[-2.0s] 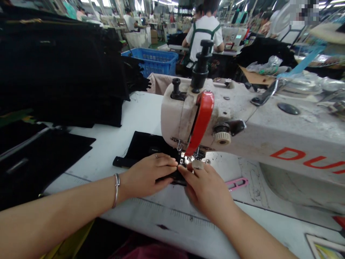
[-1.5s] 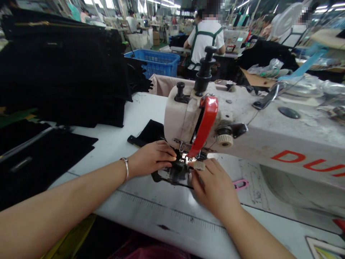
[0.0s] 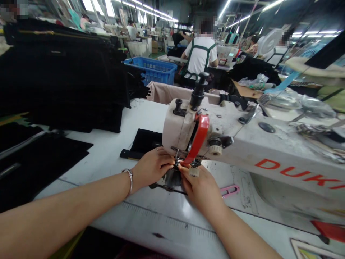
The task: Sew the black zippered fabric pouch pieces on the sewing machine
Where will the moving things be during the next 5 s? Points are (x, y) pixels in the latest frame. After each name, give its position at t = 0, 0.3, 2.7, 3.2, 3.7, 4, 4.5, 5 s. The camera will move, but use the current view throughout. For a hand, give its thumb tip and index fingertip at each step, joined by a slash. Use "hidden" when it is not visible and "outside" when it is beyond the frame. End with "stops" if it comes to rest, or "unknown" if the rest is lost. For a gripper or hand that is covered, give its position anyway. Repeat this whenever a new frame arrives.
black zippered fabric pouch: (30, 171) (30, 171) (30, 171) (25, 175) hidden outside outside outside

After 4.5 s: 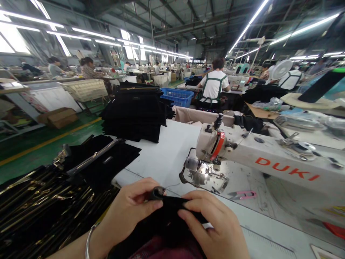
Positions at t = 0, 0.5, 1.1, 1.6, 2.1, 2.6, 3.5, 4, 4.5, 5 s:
black zippered fabric pouch: (164, 222) (168, 209) (174, 232) (146, 232) (169, 166) (171, 167) (170, 166) (174, 163) (173, 166) (171, 165)
left hand: (160, 204)/(162, 201) (153, 246)/(171, 241) (167, 202)/(167, 205) (175, 194)/(174, 197) unknown
right hand: (185, 213)/(184, 213) (197, 236)/(192, 236) (201, 216)/(202, 222) (191, 229)/(176, 227) (198, 180)/(193, 180) (200, 184)/(194, 180) (204, 185)/(196, 182) (207, 181)/(207, 179) (200, 193)/(198, 193) (201, 190)/(197, 190)

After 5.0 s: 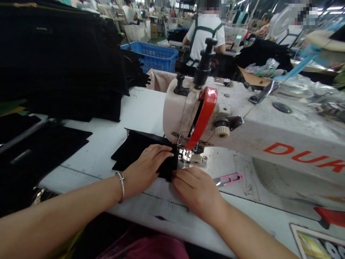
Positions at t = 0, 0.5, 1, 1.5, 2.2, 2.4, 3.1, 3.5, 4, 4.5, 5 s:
black zippered fabric pouch: (144, 150) (146, 151) (150, 142) (149, 147) stops
left hand: (158, 168)/(174, 157) (168, 175)/(176, 172) (161, 164)/(172, 150) (168, 175)/(175, 174) (168, 175)/(174, 175) (169, 172)/(175, 171) (166, 165)/(171, 164) (169, 172)/(172, 172) (169, 177)/(175, 176) stops
right hand: (176, 183)/(172, 182) (173, 188)/(170, 187) (175, 185)/(170, 181) (176, 188)/(171, 186) (177, 189)/(171, 186) (177, 189)/(171, 188) (178, 179)/(176, 174) (178, 175)/(175, 173) (179, 183)/(174, 182) stops

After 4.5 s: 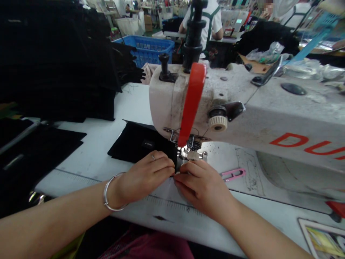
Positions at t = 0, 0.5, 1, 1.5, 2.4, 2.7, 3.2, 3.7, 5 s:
black zippered fabric pouch: (146, 145) (145, 145) (145, 137) (145, 125) (141, 125) (141, 123) (136, 181) (141, 196) (150, 182)
left hand: (169, 175)/(175, 175) (168, 174)/(174, 173) (166, 163)/(174, 163) (173, 146)/(176, 148) (163, 143)/(176, 146) (162, 142)/(175, 147) (160, 154)/(176, 157) (164, 159)/(172, 162) (152, 231)/(164, 225)
right hand: (179, 181)/(174, 181) (179, 181)/(174, 180) (178, 180)/(173, 167) (178, 177)/(174, 159) (203, 144)/(202, 146) (193, 159)/(192, 154) (182, 180)/(169, 171) (181, 185)/(166, 170) (170, 238)/(164, 232)

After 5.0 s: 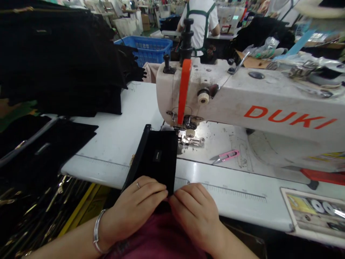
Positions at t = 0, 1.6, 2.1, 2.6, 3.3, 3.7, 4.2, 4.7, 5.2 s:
black zippered fabric pouch: (155, 163) (156, 138) (159, 122) (160, 114) (146, 121) (144, 154) (148, 139) (149, 126) (148, 127)
left hand: (159, 199)/(168, 194) (166, 158)/(174, 161) (172, 142)/(177, 144) (174, 134)/(178, 137) (175, 140)/(177, 140) (170, 172)/(179, 160) (171, 162)/(176, 153) (172, 148)/(177, 142) (171, 148)/(174, 146)
right hand: (174, 204)/(169, 200) (179, 168)/(170, 162) (183, 155)/(176, 145) (182, 151)/(177, 142) (181, 151)/(177, 143) (187, 156)/(177, 152) (185, 156)/(176, 151) (187, 152)/(180, 143) (183, 151)/(183, 149)

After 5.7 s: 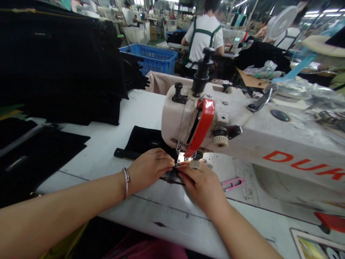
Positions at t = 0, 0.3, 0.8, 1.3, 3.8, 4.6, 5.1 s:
black zippered fabric pouch: (32, 167) (32, 167) (32, 167) (32, 167) (16, 166) outside outside
left hand: (173, 168)/(176, 167) (176, 161)/(176, 161) (176, 157)/(177, 158) (174, 156)/(175, 157) outside (83, 248)/(105, 221) (95, 242)/(108, 220)
right hand: (183, 173)/(178, 171) (184, 168)/(179, 165) (186, 167)/(180, 162) (183, 165)/(178, 163) (161, 197)/(155, 192) (136, 241)/(123, 240) (134, 240)/(135, 250)

